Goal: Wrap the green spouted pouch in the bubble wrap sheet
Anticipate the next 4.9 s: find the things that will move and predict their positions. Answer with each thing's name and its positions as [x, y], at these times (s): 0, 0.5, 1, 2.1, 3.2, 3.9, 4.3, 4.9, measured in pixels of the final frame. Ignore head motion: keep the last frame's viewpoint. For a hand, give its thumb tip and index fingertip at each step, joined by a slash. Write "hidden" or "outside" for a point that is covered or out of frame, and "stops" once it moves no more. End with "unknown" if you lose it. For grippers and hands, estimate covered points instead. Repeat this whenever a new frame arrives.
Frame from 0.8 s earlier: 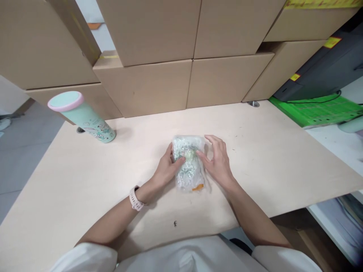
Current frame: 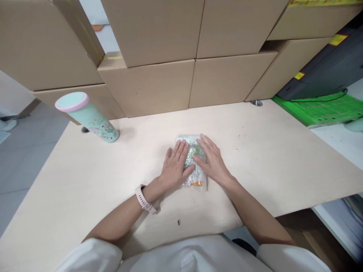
green spouted pouch: [192, 157] [194, 157] [194, 160] [172, 162] [172, 162] [186, 156] [174, 162] [172, 164]
clear bubble wrap sheet: [192, 161] [195, 159] [203, 145] [203, 152] [218, 150] stops
left hand: [193, 166]/[190, 145] [185, 162]/[187, 155] [171, 145]/[175, 144] [158, 136]/[156, 129] [156, 165]/[161, 152] [163, 167]/[166, 166] [160, 163]/[160, 154] [165, 165]/[157, 153]
right hand: [194, 155]/[195, 141] [201, 152]/[204, 145] [223, 146]/[223, 144] [194, 165]/[185, 157] [214, 153]/[216, 160] [191, 155]/[199, 153] [179, 160]/[186, 158] [177, 169]/[177, 163]

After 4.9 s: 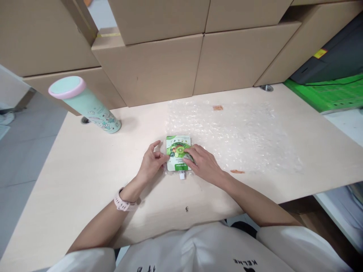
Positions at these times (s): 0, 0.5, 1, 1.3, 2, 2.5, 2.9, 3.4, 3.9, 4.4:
green spouted pouch: [179, 153] [183, 157] [196, 154] [195, 154] [196, 153] [199, 151] [197, 153] [209, 151] [212, 145] [213, 150]
clear bubble wrap sheet: [228, 138] [221, 135] [223, 134] [224, 134] [227, 135] [228, 134] [229, 134] [222, 134] [222, 131] [207, 134]
left hand: [171, 155]/[162, 143] [188, 171]/[185, 156] [202, 191]/[209, 177] [202, 190]/[210, 178] [204, 179]/[204, 174] [207, 177]/[204, 159] [196, 162]/[189, 146] [214, 174]/[222, 154] [225, 166]/[226, 150] [218, 156]/[216, 138]
right hand: [184, 158]/[183, 152] [186, 161]/[183, 161] [212, 142]/[208, 145] [207, 150]/[211, 155] [212, 152]/[215, 154] [212, 152]/[215, 154] [213, 151]/[206, 153] [211, 158]/[211, 161] [224, 142]/[220, 145] [211, 150]/[206, 152]

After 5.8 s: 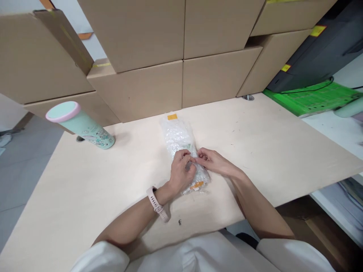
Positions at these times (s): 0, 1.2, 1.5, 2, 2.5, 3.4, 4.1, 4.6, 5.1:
green spouted pouch: [190, 162] [196, 153] [189, 154] [189, 152] [187, 154] [187, 160] [186, 159] [187, 160] [166, 163]
clear bubble wrap sheet: [184, 150] [197, 156] [189, 156] [189, 155] [187, 156] [198, 142] [190, 139] [193, 142] [197, 148]
left hand: [189, 165]/[195, 163] [199, 153]/[188, 131] [188, 147]/[178, 134] [191, 155]/[189, 139] [174, 141]/[171, 134] [189, 149]/[185, 141] [175, 154]/[172, 148] [169, 151]/[176, 149] [156, 148]/[154, 140]
right hand: [194, 161]/[197, 161] [206, 148]/[212, 145] [198, 149]/[195, 136] [193, 154]/[186, 141] [194, 146]/[198, 137] [199, 149]/[197, 139] [194, 150]/[194, 157] [199, 147]/[197, 156] [189, 161]/[190, 167]

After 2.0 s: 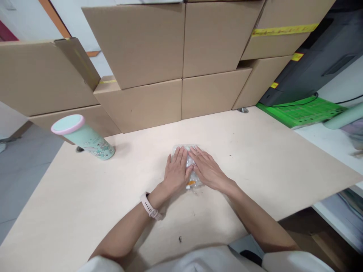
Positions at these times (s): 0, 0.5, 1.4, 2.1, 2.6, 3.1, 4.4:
green spouted pouch: [189, 163] [187, 166] [187, 172] [186, 171] [187, 171] [166, 175] [177, 180]
clear bubble wrap sheet: [189, 166] [187, 168] [198, 154] [190, 151] [193, 154] [197, 159] [218, 159]
left hand: [191, 166]/[189, 151] [175, 153]/[171, 145] [190, 161]/[185, 152] [175, 165]/[173, 159] [170, 162]/[176, 161] [157, 159]/[155, 151] [164, 173]/[160, 159]
right hand: [193, 165]/[186, 152] [194, 158]/[198, 148] [199, 161]/[197, 151] [194, 162]/[194, 169] [199, 159]/[197, 168] [189, 173]/[190, 179] [192, 175]/[192, 179]

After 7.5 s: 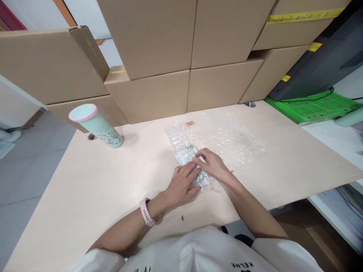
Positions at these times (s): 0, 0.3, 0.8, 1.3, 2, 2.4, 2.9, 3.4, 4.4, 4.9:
green spouted pouch: [192, 164] [194, 165] [195, 164] [196, 164] [202, 163] [203, 163] [197, 160] [213, 157] [212, 164] [212, 164]
left hand: [200, 188]/[202, 170] [194, 178]/[195, 163] [193, 171]/[186, 162] [194, 175]/[187, 162] [202, 185]/[207, 166] [205, 180]/[206, 162] [196, 165]/[190, 152] [219, 177]/[220, 160] [218, 179]/[221, 171] [210, 164]/[221, 160]
right hand: [195, 157]/[195, 158] [199, 154]/[200, 158] [201, 155]/[204, 158] [205, 157]/[204, 159] [203, 159]/[204, 164] [208, 155]/[205, 155] [202, 158]/[201, 156] [223, 161]/[222, 163] [215, 153]/[213, 154] [206, 151]/[209, 149]

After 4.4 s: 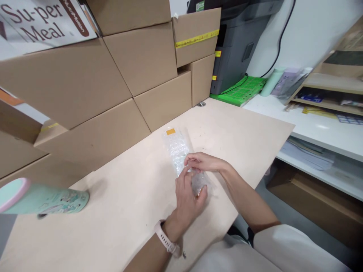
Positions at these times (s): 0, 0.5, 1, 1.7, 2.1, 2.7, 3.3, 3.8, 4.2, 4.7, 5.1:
green spouted pouch: [190, 175] [188, 177] [188, 190] [183, 174] [179, 177] [177, 171] [173, 159] [179, 170] [176, 185] [183, 176] [170, 182]
clear bubble wrap sheet: [184, 160] [179, 163] [190, 191] [185, 175] [180, 180] [179, 174] [174, 161] [182, 160] [181, 162] [190, 154] [194, 146]
left hand: [202, 188]/[201, 179] [186, 180]/[192, 171] [163, 160]/[173, 154] [175, 162]/[176, 160] [173, 167]/[168, 154] [173, 167]/[171, 154] [170, 167]/[158, 154] [169, 166]/[172, 164] [162, 162]/[170, 162] [199, 185]/[193, 178] [155, 174]/[154, 176]
right hand: [188, 164]/[188, 165] [178, 168]/[181, 163] [180, 180]/[172, 168] [179, 156]/[186, 153] [172, 168]/[167, 154] [171, 166]/[166, 156] [174, 167]/[177, 142] [183, 157]/[179, 147] [183, 161]/[181, 152] [201, 144]/[201, 136] [231, 126]/[226, 121]

